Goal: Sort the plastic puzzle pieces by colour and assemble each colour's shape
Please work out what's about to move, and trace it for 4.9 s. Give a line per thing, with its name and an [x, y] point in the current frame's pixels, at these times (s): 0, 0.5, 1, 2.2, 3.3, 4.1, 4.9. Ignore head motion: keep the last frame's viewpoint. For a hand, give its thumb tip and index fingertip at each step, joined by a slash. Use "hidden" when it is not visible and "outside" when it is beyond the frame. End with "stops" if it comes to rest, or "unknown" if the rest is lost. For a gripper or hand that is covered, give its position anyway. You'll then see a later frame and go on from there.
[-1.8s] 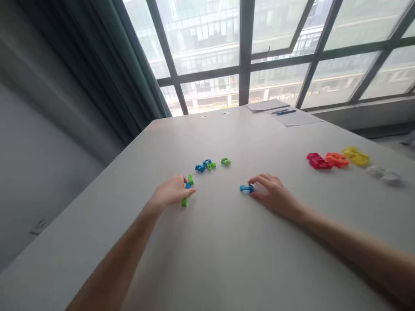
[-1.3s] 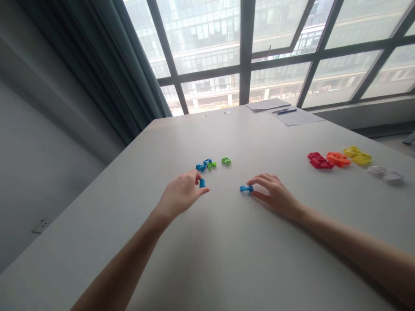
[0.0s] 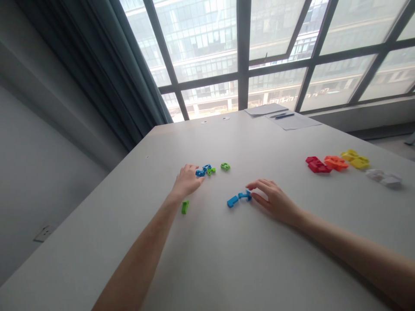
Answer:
blue square frame puzzle piece: [200, 174] [201, 173] [202, 170] [225, 190] [225, 190] [225, 190] hidden
blue slotted puzzle piece: [207, 168] [207, 168] [207, 168] [207, 168] [207, 168] [202, 161] [238, 194]
left hand: [202, 177]/[199, 168] [202, 176]/[201, 170] [204, 175]/[204, 168] [226, 196]/[227, 184] [203, 173]/[206, 163] [202, 164]/[205, 159] [237, 202]/[233, 192]
right hand: [252, 194]/[247, 191] [252, 193]/[247, 191] [252, 195]/[246, 193] [252, 195]/[246, 193] [260, 183]/[255, 180] [261, 182]/[255, 179] [251, 197]/[247, 191]

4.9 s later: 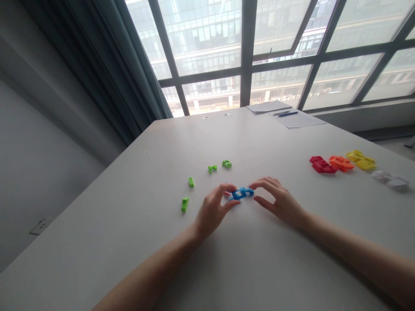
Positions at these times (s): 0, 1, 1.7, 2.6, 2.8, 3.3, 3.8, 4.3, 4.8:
blue square frame puzzle piece: hidden [225, 186] [226, 188] [229, 186] [230, 187] [226, 183] [228, 185] [234, 192] [236, 194]
blue slotted puzzle piece: [241, 193] [262, 170] [259, 172] stops
left hand: [240, 202]/[235, 191] [226, 188]/[227, 180] [226, 194]/[228, 183] [232, 192]/[226, 178] [234, 195]/[227, 180] [228, 189]/[227, 177] [228, 189]/[229, 181] [238, 201]/[233, 184] [239, 203]/[238, 189]
right hand: [255, 196]/[250, 191] [266, 172]/[266, 169] [264, 174]/[263, 171] [258, 178]/[256, 174] [247, 190]/[244, 186] [249, 190]/[246, 184] [247, 193]/[245, 187] [242, 197]/[242, 194] [243, 196]/[243, 195]

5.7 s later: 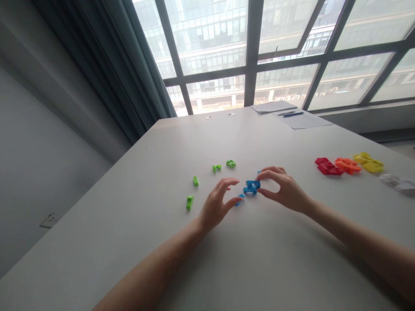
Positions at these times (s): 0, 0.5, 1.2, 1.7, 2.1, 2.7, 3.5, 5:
blue bar-shaped puzzle piece: [239, 200] [239, 200] [239, 200] [239, 200] [239, 200] [238, 199] [240, 195] [269, 165]
blue square frame puzzle piece: [253, 185] [266, 181] [268, 178] [270, 180] [269, 181] [268, 179] hidden [269, 180]
left hand: [242, 199]/[240, 184] [237, 196]/[242, 195] [236, 195]/[242, 194] [236, 195]/[242, 195] [236, 195]/[243, 195] [242, 202]/[242, 191] [243, 199]/[238, 196] [240, 197]/[241, 192]
right hand: [258, 188]/[258, 183] [271, 183]/[271, 179] [267, 182]/[261, 172] [269, 184]/[262, 173] [270, 184]/[262, 176] [268, 182]/[261, 174] [255, 196]/[248, 190] [274, 166]/[274, 165]

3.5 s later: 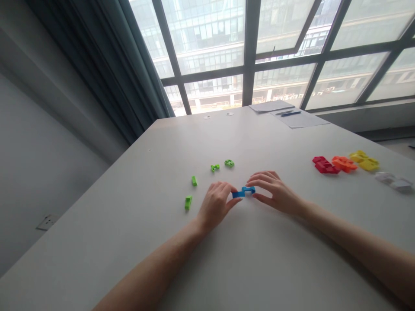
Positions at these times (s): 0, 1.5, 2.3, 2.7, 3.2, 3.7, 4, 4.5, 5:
blue bar-shaped puzzle piece: [238, 194] [267, 165] [267, 165] [271, 169] [275, 171] [273, 174] stops
right hand: [253, 195]/[247, 189] [273, 165]/[272, 164] [271, 165]/[274, 166] [275, 169]/[276, 169] [279, 175]/[268, 167] [276, 178]/[269, 169] [274, 179]/[268, 166] [277, 174]/[268, 166] [251, 196]/[246, 184]

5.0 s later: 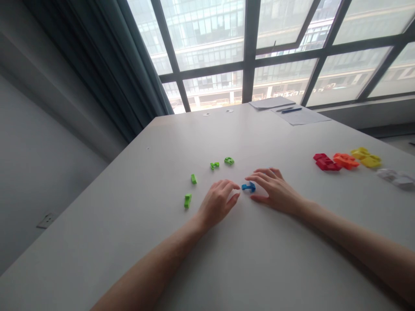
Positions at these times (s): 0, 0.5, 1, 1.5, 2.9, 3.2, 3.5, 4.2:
blue anchor-shaped puzzle piece: [248, 187] [247, 193] [247, 195] [266, 177] [260, 188] [260, 189] [260, 189] [259, 180]
right hand: [251, 194]/[246, 182] [252, 198]/[246, 182] [251, 201]/[247, 192] [270, 183]/[264, 175] [262, 194]/[263, 187] [263, 196]/[264, 189] [267, 191]/[263, 189] [263, 183]/[265, 181]

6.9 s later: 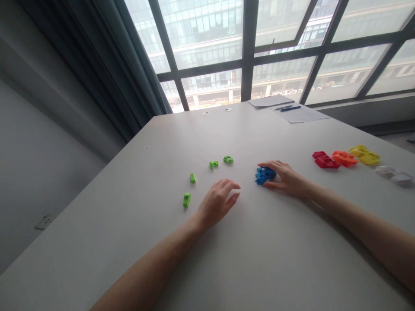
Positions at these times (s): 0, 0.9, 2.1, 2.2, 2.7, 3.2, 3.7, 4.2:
blue bar-shaped puzzle piece: [272, 173] [273, 173] [276, 164] [275, 165] [266, 164] [261, 166] stops
right hand: [264, 183]/[258, 167] [264, 183]/[258, 167] [275, 169]/[273, 163] [274, 168]/[274, 165] [271, 164]/[270, 162] [269, 164]/[262, 163] [265, 175]/[258, 165] [266, 171]/[259, 167]

